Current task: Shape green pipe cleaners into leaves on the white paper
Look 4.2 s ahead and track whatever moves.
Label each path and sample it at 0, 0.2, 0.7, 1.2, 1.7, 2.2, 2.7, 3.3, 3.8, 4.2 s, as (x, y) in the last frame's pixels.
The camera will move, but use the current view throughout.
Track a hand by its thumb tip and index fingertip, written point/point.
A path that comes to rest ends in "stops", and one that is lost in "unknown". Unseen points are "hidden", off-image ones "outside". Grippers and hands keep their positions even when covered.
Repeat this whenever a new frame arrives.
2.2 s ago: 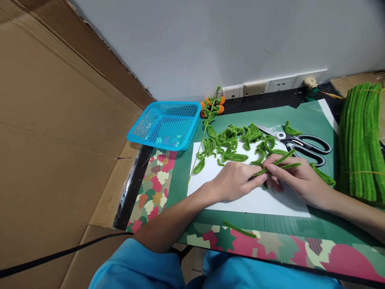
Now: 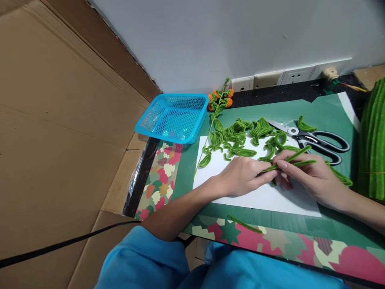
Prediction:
right hand: (278, 162)/(279, 179) (278, 162)/(279, 178) (277, 162)/(278, 178) (278, 163)/(281, 182) (278, 164)/(284, 183) (277, 164)/(285, 184) (277, 164)/(280, 182) stops

